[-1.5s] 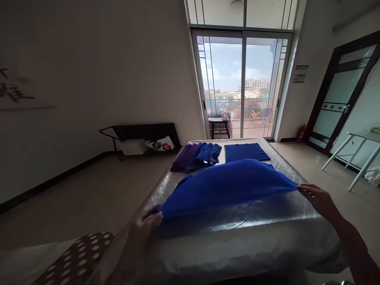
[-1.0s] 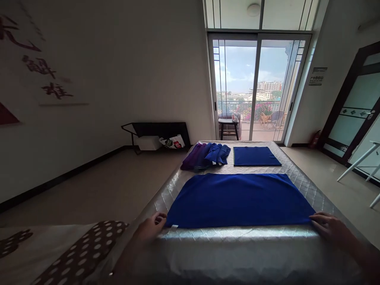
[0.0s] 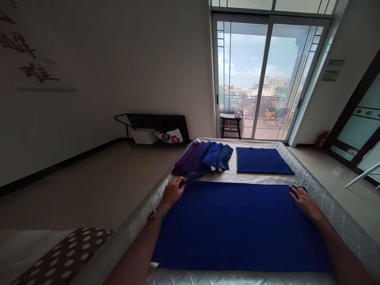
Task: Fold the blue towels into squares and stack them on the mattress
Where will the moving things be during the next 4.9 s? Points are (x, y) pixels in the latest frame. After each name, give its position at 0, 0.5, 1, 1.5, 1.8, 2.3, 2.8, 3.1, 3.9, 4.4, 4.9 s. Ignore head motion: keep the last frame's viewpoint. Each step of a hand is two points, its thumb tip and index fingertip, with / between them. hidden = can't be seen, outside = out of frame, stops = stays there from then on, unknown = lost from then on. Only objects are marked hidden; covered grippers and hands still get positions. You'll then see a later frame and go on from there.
left hand: (185, 183)/(186, 182) (186, 182)/(190, 177) (195, 188)/(194, 180) (197, 188)/(196, 179) (196, 188)/(194, 179) (192, 189)/(191, 181) (191, 189)/(188, 180) stops
right hand: (289, 192)/(288, 185) (292, 192)/(291, 185) (292, 192)/(291, 185) (263, 185)/(261, 178) (203, 191)/(206, 182) (273, 190)/(275, 183) (289, 190)/(291, 183) (258, 186)/(257, 178) (296, 193)/(298, 185) (232, 192)/(232, 183) (277, 194)/(277, 185)

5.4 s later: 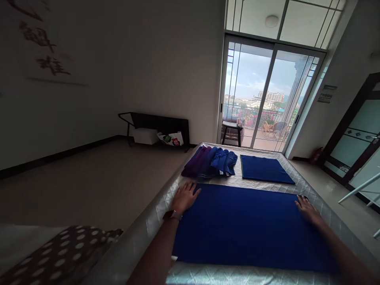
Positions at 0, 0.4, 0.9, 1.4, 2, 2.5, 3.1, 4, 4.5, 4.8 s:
left hand: (200, 189)/(196, 182) (193, 193)/(196, 184) (199, 189)/(196, 182) (199, 188)/(196, 181) (196, 193)/(196, 184) (198, 188)/(196, 182) (204, 202)/(203, 192) (198, 229)/(193, 211) stops
right hand: (296, 202)/(296, 195) (250, 196)/(250, 188) (250, 199)/(251, 190) (296, 200)/(299, 194) (217, 213)/(222, 197) (299, 215)/(305, 207) (306, 218)/(311, 208) (245, 232)/(251, 214) (316, 235)/(323, 224) (307, 226)/(313, 215)

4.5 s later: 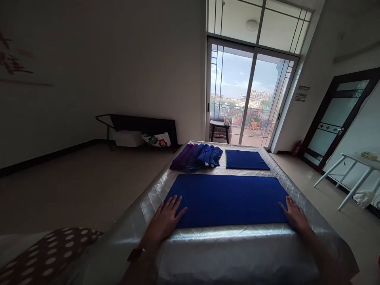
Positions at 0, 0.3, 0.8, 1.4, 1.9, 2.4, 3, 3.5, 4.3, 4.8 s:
left hand: (184, 210)/(182, 198) (185, 210)/(181, 198) (185, 211)/(181, 199) (175, 218)/(180, 206) (176, 204)/(175, 195) (192, 179)/(189, 175) (190, 179)/(187, 174) (189, 181)/(187, 175) (287, 223)/(284, 222) (293, 217)/(293, 219)
right hand: (281, 203)/(287, 196) (274, 197)/(280, 191) (216, 192)/(220, 182) (267, 181)/(272, 177) (267, 181)/(271, 178) (267, 182)/(271, 178) (223, 181)/(225, 175) (274, 181)/(274, 177) stops

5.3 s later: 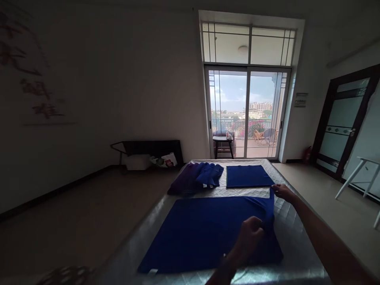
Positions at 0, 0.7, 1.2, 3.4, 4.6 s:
blue towel with white tag: (217, 230) (199, 233) (202, 234) (283, 276) (227, 247)
left hand: (263, 231)/(262, 225) (145, 254)/(144, 262) (143, 264)/(148, 263) outside (171, 273)/(175, 268)
right hand: (268, 184)/(273, 188) (181, 192)/(178, 192) (180, 201)/(177, 201) (298, 180)/(300, 181) outside

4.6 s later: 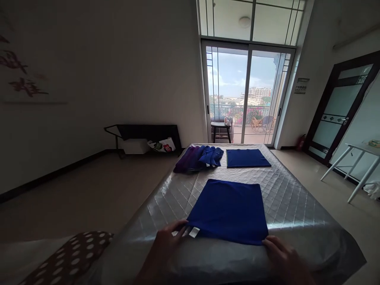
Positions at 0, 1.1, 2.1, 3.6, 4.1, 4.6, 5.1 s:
blue towel with white tag: (230, 208) (232, 175) (229, 194) (229, 199) stops
left hand: (187, 224)/(189, 222) (190, 150)/(190, 150) (194, 217)/(197, 217) (221, 207)/(218, 198) (205, 212)/(202, 200) (248, 195)/(247, 185) (214, 195)/(207, 187)
right hand: (270, 245)/(259, 242) (278, 154)/(271, 154) (264, 211)/(259, 214) (263, 217)/(263, 222) (245, 195)/(248, 186) stops

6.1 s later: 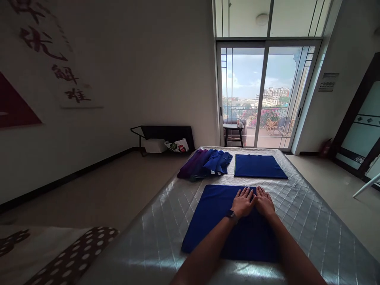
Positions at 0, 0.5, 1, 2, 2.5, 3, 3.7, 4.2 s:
left hand: (255, 198)/(256, 189) (212, 189)/(207, 183) (213, 190)/(207, 184) (222, 188)/(215, 181) (232, 198)/(233, 190) (215, 193)/(208, 186) (215, 193)/(209, 186) (249, 209)/(251, 199)

